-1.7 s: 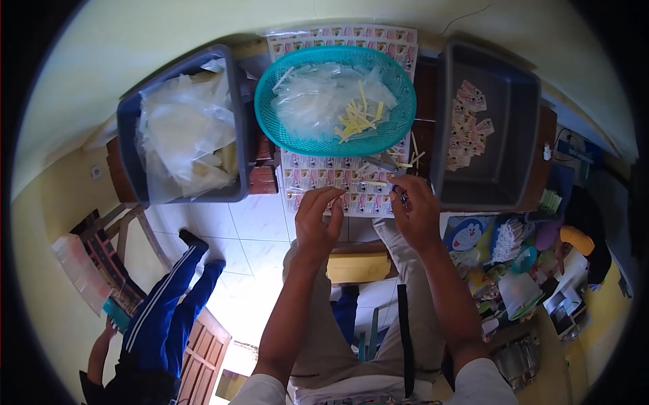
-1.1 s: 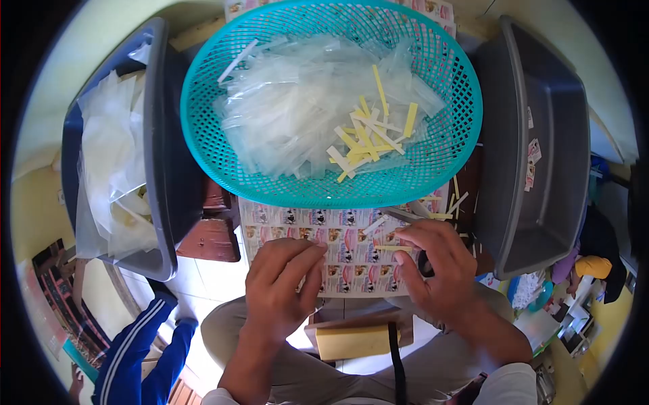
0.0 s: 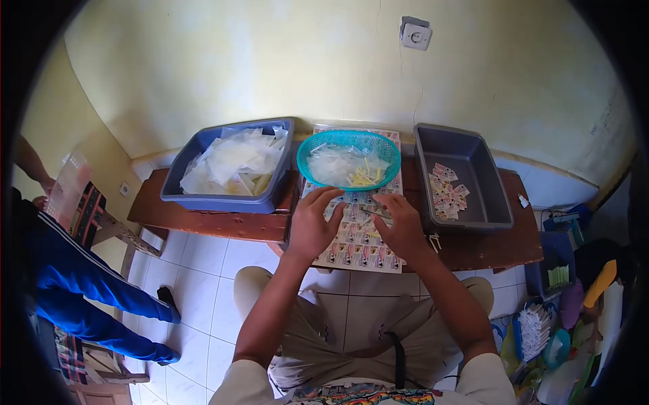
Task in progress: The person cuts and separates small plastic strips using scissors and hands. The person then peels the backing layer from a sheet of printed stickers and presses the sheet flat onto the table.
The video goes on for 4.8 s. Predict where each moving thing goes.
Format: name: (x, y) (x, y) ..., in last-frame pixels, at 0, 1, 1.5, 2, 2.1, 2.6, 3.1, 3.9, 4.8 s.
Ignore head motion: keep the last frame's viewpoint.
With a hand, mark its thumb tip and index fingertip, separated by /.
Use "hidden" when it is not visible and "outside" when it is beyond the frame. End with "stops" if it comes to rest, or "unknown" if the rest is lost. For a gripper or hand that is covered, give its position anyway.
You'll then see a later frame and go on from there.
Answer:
black-handled scissors: (378, 214) (378, 214) (378, 214) (378, 214) (391, 220) (389, 223) (357, 229) (359, 243) (359, 243)
left hand: (342, 206)/(341, 192) (343, 182)/(341, 176) (359, 212)/(361, 199) (374, 241)/(375, 229) (374, 241)/(375, 229) (370, 236)/(374, 227) (332, 228)/(334, 219) (355, 229)/(357, 218) (370, 227)/(372, 214)
right hand: (376, 218)/(377, 199) (369, 183)/(369, 172) (382, 218)/(385, 196) (396, 238)/(398, 217) (395, 235)/(396, 218) (392, 232)/(394, 220) (360, 239)/(363, 230) (377, 231)/(383, 214) (382, 228)/(380, 212)

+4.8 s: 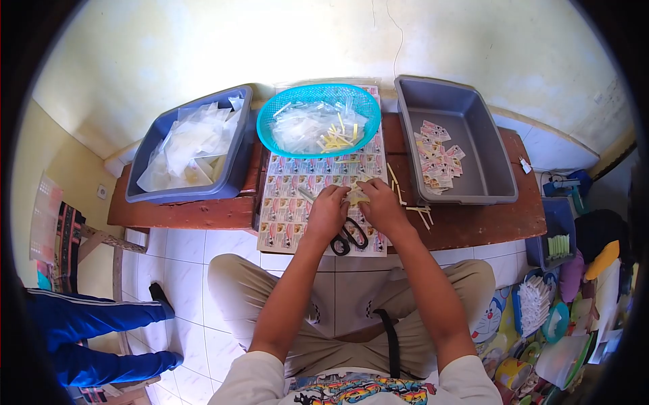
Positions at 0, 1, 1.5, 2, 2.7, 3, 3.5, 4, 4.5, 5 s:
bunch of thin yellow and white strips: (355, 194) (349, 199) (348, 195) (342, 151) (331, 131) (331, 137) hidden hidden hidden hidden
bunch of thin yellow and white strips: hidden hidden hidden (345, 209) (345, 209) (345, 209) (345, 209) (345, 209) (337, 189) (343, 209)
left hand: (347, 204)/(348, 188) (344, 208)/(345, 189) (346, 202)/(347, 189) (336, 165)/(339, 149) (316, 138)/(324, 127) (316, 145)/(323, 135) (327, 177)/(331, 166) (330, 187)/(338, 173) (330, 189)/(338, 170) (333, 207)/(345, 188)
right hand: (361, 204)/(358, 184) (352, 207)/(349, 194) (352, 195)/(351, 194) (347, 152)/(349, 153) (339, 129)/(336, 123) (337, 131)/(335, 121) (351, 169)/(350, 153) (351, 187)/(352, 165) (351, 190)/(350, 174) (359, 211)/(355, 194)

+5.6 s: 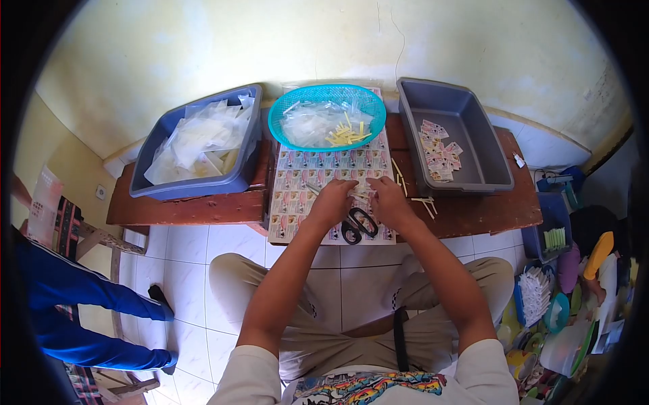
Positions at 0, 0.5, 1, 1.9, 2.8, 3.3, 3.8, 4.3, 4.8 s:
bunch of thin yellow and white strips: (360, 193) (356, 190) (357, 190) (356, 173) (331, 112) (333, 126) hidden hidden hidden
left hand: (351, 201)/(355, 185) (348, 198)/(352, 183) (347, 198)/(352, 185) (352, 182)/(354, 169) (327, 117)/(325, 106) (320, 124)/(321, 115) (352, 170)/(352, 159) (368, 205)/(370, 199) (371, 204)/(370, 202)
right hand: (372, 197)/(368, 181) (365, 200)/(360, 184) (366, 199)/(361, 186) (362, 178)/(360, 175) (336, 116)/(335, 109) (342, 120)/(341, 112) (371, 172)/(367, 159) (393, 202)/(388, 199) (386, 202)/(384, 201)

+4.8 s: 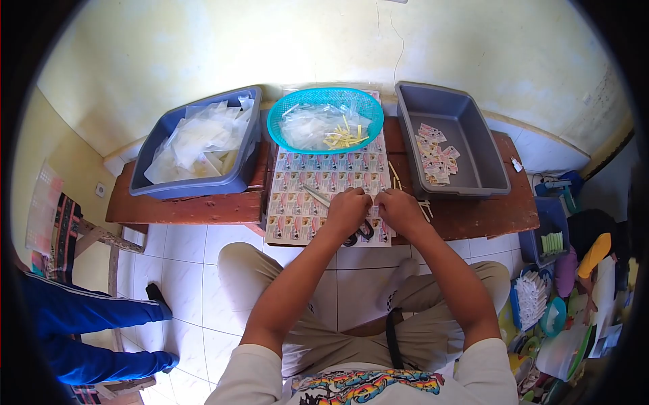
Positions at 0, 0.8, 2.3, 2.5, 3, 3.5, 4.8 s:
thin white strip: (374, 201) (340, 139) (338, 151) stops
left hand: (367, 207)/(366, 205) (326, 141)/(326, 136) (392, 214)/(397, 197) (391, 215)/(398, 200) (378, 204)/(391, 187) (380, 196)/(395, 179) (377, 194)/(386, 179)
right hand: (382, 205)/(380, 204) (354, 140)/(352, 137) (415, 220)/(420, 203) (409, 222)/(411, 205) (404, 213)/(400, 195) (400, 215)/(397, 196) (396, 200)/(394, 180)

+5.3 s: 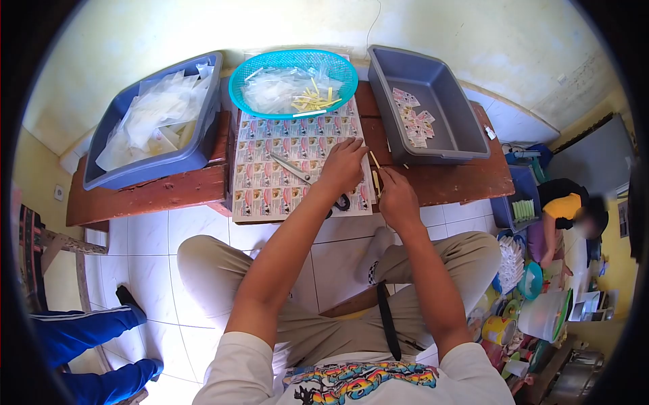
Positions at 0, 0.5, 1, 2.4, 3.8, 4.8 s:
bunch of long yellow strips: (375, 175) (380, 183) (381, 187) (379, 178) (310, 90) hidden
left hand: (354, 163)/(366, 147) (361, 175)/(377, 161) (369, 181)/(383, 169) (370, 177)/(381, 168) (301, 91)/(305, 82) (364, 165)/(368, 153)
right hand: (384, 190)/(382, 169) (392, 189)/(389, 168) (386, 198)/(388, 175) (383, 182)/(383, 177) (317, 86)/(320, 78) (383, 160)/(383, 147)

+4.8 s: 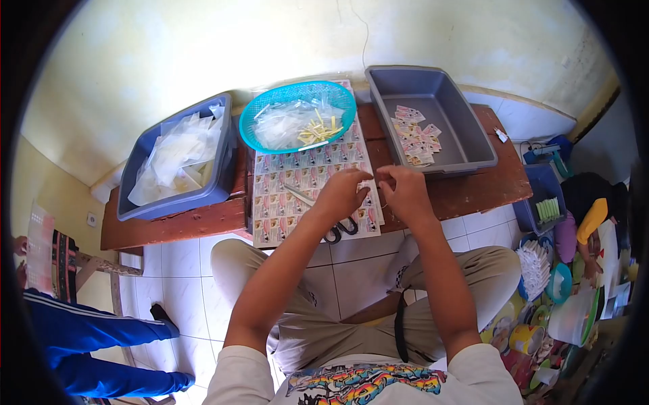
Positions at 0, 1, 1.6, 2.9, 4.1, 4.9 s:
thin pale strip: (385, 207) (384, 210) (387, 204) (316, 126) hidden hidden
left hand: (366, 190)/(369, 178) (377, 213)/(380, 205) (378, 209)/(382, 199) (305, 137)/(308, 127) (305, 144)/(307, 137) (373, 208)/(380, 200)
right hand: (382, 184)/(381, 171) (392, 215)/(390, 210) (394, 206)/(393, 199) (329, 128)/(325, 123) (329, 144)/(329, 136) (395, 217)/(398, 201)

